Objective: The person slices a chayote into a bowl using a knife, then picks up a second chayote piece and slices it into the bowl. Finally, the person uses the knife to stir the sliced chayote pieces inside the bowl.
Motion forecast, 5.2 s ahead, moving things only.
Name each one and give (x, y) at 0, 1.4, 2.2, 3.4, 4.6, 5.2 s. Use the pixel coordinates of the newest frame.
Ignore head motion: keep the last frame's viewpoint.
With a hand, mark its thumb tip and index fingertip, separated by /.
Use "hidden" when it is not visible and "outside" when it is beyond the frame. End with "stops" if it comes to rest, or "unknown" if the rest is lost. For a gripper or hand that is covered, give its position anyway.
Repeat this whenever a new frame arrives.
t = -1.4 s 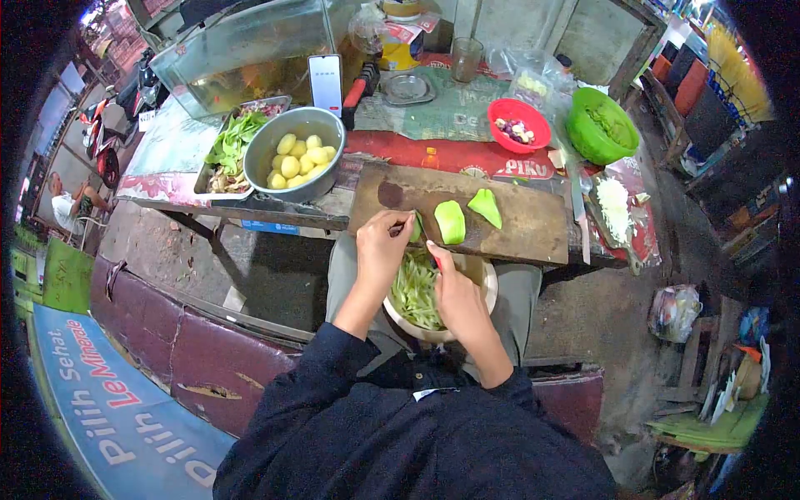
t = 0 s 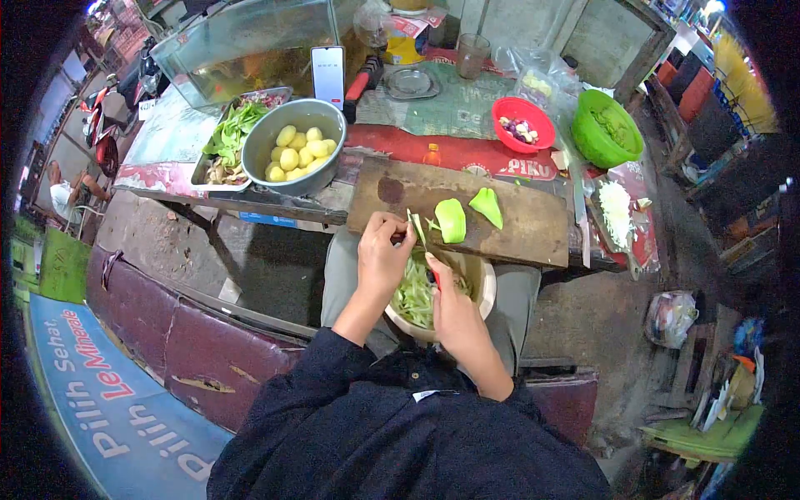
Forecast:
red-handled knife: (428, 254) (470, 289) (487, 317) (493, 309) (440, 247) (439, 247)
left hand: (410, 227)/(403, 227) (414, 212)/(417, 204) (451, 287)/(435, 253) (451, 242)/(444, 202) (406, 219)/(403, 201) (412, 243)/(410, 220)
right hand: (437, 290)/(435, 254) (477, 323)/(474, 289) (514, 349)/(498, 325) (511, 344)/(503, 314) (444, 282)/(448, 243) (446, 281)/(445, 243)

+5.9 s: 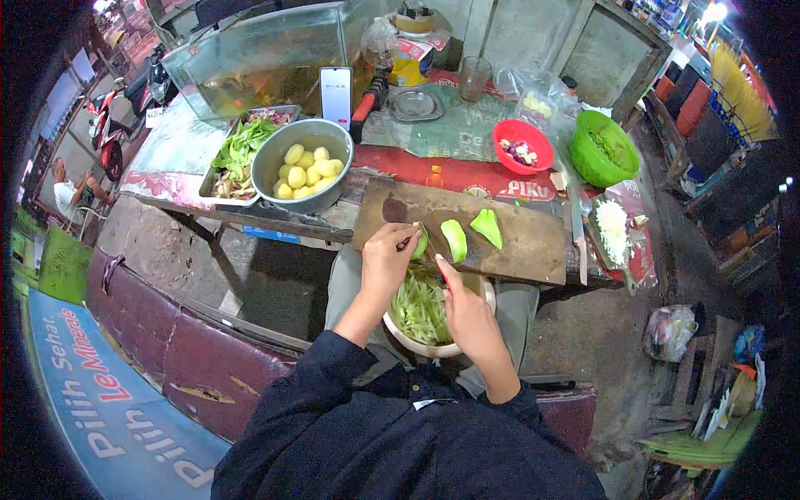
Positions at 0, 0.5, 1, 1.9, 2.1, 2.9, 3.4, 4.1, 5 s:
red-handled knife: (438, 259) (444, 261) (432, 258) (428, 258) (429, 258) (425, 259) (432, 270) (424, 277) (419, 277)
left hand: (416, 234)/(414, 228) (416, 234)/(414, 227) (416, 236)/(413, 228) (414, 237)/(409, 234) (414, 236)/(409, 233) (414, 242)/(409, 237) (412, 244)/(406, 241) (411, 246)/(405, 244) (408, 251)/(405, 245)
right hand: (448, 293)/(444, 256) (451, 298)/(450, 262) (443, 294)/(440, 260) (439, 292)/(436, 255) (438, 291)/(436, 255) (435, 299)/(432, 256) (441, 313)/(443, 270) (430, 318)/(432, 273) (423, 314)/(427, 271)

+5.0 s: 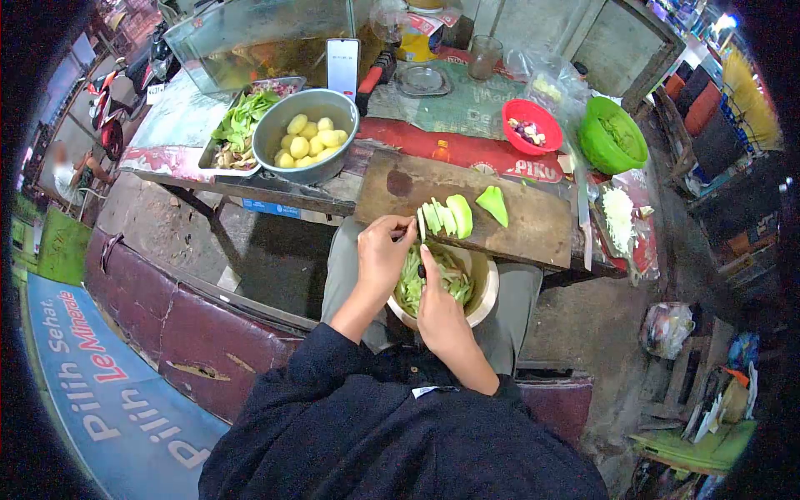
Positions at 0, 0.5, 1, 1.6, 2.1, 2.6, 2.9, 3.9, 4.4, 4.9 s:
red-handled knife: (422, 251) (446, 287) (484, 293) (505, 314) (505, 304) (493, 270) (478, 244) stops
pale green chayote chunk: (460, 216) (460, 216) (460, 216) (460, 216) (457, 213) (441, 214) stops
pale green chayote wedge: (419, 225) (430, 219) (448, 251) hidden hidden hidden hidden hidden hidden hidden
left hand: (412, 224)/(408, 218) (415, 212)/(414, 205) (448, 229)/(446, 231) (454, 256)/(444, 220) (463, 239)/(460, 192) (433, 228)/(428, 206) (430, 233)/(428, 211) (424, 226)/(426, 213) (443, 226)/(442, 207) (443, 225)/(441, 209)
right hand: (426, 290)/(431, 246) (453, 322)/(453, 282) (492, 320)/(493, 279) (527, 350)/(516, 318) (524, 340)/(516, 307) (490, 297)/(498, 261) (477, 272)/(484, 239) (481, 273)/(485, 240) (481, 276)/(483, 244) (485, 269)/(483, 242)

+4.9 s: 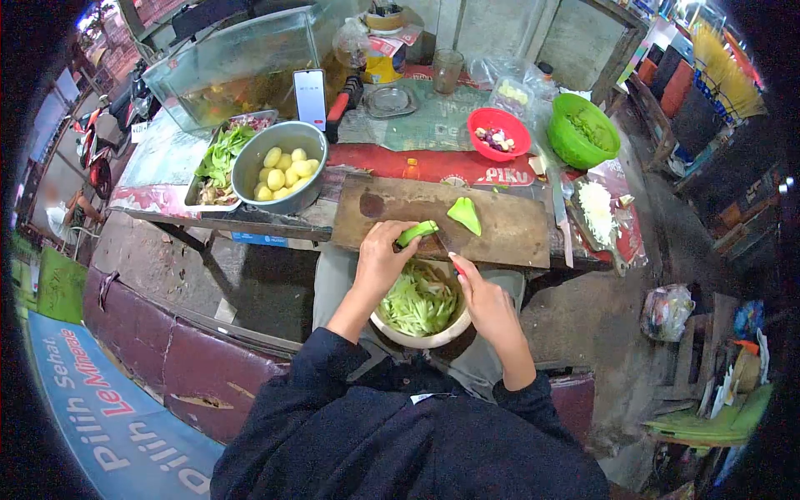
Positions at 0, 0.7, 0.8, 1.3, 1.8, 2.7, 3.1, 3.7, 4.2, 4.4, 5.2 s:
red-handled knife: (449, 255) (444, 255) (444, 256) (443, 259) (445, 261) (441, 265) (442, 269) (432, 266) (432, 268) stops
left hand: (416, 241)/(412, 226) (413, 241)/(408, 228) (414, 241)/(408, 228) (414, 240)/(408, 227) (413, 244)/(407, 229) (411, 243)/(404, 229) (407, 242)/(402, 227) (404, 244)/(397, 233) stops
right hand: (461, 279)/(457, 253) (453, 279)/(449, 251) (452, 278)/(450, 252) (456, 285)/(450, 261) (453, 282)/(450, 256) (453, 283)/(448, 262) (455, 290)/(448, 265) (443, 287)/(438, 265) (442, 286)/(438, 262) (437, 283)/(433, 258) (435, 287)/(431, 264)

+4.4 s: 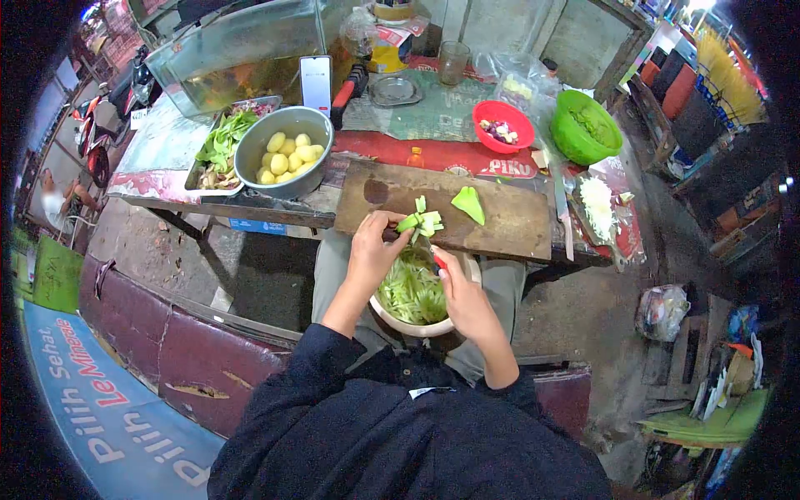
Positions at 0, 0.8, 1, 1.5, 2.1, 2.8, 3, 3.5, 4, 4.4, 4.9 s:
red-handled knife: (434, 254) (430, 255) (437, 262) (426, 259) (433, 256) (447, 280) (435, 258) (423, 257) (423, 263) (419, 262) (418, 257)
left hand: (408, 231)/(401, 219) (403, 234)/(396, 221) (402, 235)/(397, 221) (401, 236)/(395, 223) (399, 236)/(392, 221) (405, 254)/(391, 235) (396, 238)/(387, 222) stops
right hand: (441, 271)/(438, 246) (438, 275)/(435, 252) (446, 282)/(443, 256) (435, 280)/(432, 255) (444, 284)/(441, 255) (461, 307)/(453, 281) (445, 289)/(441, 260) (431, 281)/(429, 252) (433, 287)/(430, 260) (427, 286)/(425, 257) (424, 281)/(424, 251)

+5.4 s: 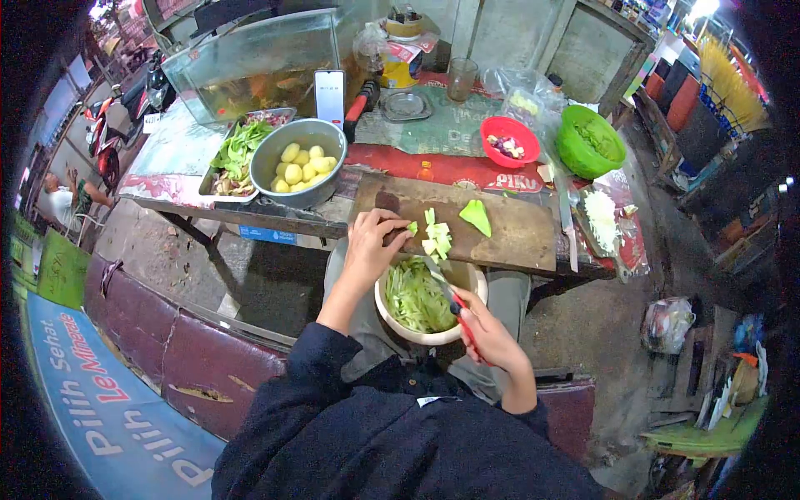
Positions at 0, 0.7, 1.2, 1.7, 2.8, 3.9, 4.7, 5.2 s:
red-handled knife: (450, 296) (480, 311) (492, 322) (514, 336) (461, 241) (461, 273) (451, 245) (456, 247)
triangular green chayote piece: (475, 216) (475, 216) (475, 216) (469, 222) (443, 222) stops
left hand: (407, 234)/(404, 222) (467, 295)/(466, 260) (448, 234)/(459, 218) (471, 229)/(478, 218) (439, 212)/(431, 209) (438, 215)/(431, 216) stops
right hand: (463, 312)/(454, 291) (492, 338)/(489, 316) (504, 336)/(492, 326) (529, 363)/(523, 343) (465, 266)/(466, 239) (468, 300)/(470, 272) (454, 265)/(454, 244) (462, 274)/(464, 245)

